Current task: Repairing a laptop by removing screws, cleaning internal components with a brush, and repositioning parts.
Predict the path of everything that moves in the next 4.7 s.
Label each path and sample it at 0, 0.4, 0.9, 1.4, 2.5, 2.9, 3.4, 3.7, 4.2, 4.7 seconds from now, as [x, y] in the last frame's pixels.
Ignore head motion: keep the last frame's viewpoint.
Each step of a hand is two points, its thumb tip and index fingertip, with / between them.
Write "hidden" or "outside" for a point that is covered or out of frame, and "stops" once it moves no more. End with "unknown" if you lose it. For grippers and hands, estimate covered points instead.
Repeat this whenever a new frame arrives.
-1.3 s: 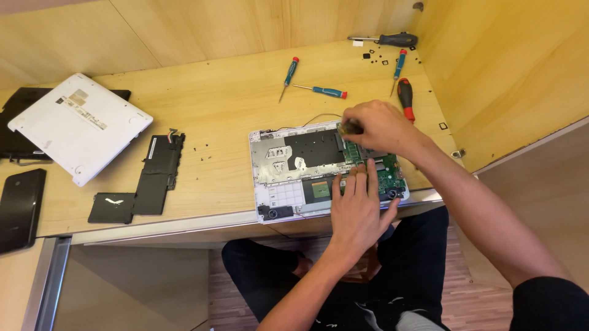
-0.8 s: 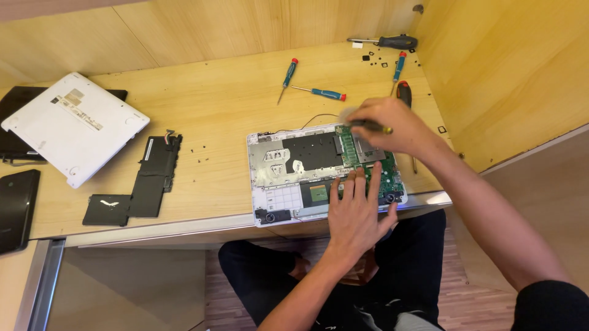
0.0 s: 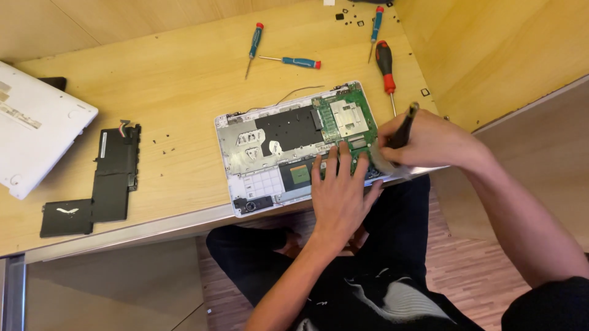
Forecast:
black-handled brush with fluffy grey bristles: [396, 143] [394, 152] [411, 108] [396, 133] [423, 101] [417, 100] [409, 93] [405, 96] stops
black L-shaped laptop battery: [111, 185] [111, 185] [111, 185] [111, 185] [105, 176] [109, 180] [231, 171] [281, 162] [283, 168] [284, 169]
left hand: [379, 179]/[361, 156] [372, 182]/[354, 159] [375, 175]/[351, 139] [383, 164]/[356, 147] [130, 189]/[74, 176] [124, 200]/[74, 184] [235, 209]/[208, 157] [275, 189]/[264, 151] [275, 194]/[269, 158] [277, 189]/[283, 172]
right hand: [389, 151]/[391, 162] [379, 156]/[385, 161] [390, 113]/[393, 116] [375, 136]/[378, 146] [425, 102]/[415, 78] [418, 100]/[407, 78] [415, 100]/[414, 78] [424, 107]/[425, 77] [416, 104]/[416, 84] [414, 106]/[413, 86]

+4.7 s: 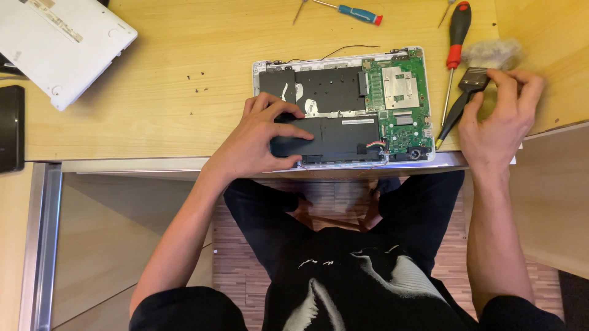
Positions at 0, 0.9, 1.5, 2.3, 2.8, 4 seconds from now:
left hand: [302, 158]/[312, 141] [302, 158]/[312, 143] [342, 166]/[351, 150] [378, 166]/[381, 137] [371, 155]/[361, 148] [317, 115]/[295, 78]
right hand: [482, 97]/[490, 72] [483, 96]/[491, 72] [479, 93]/[488, 72] [489, 100]/[486, 87] stops

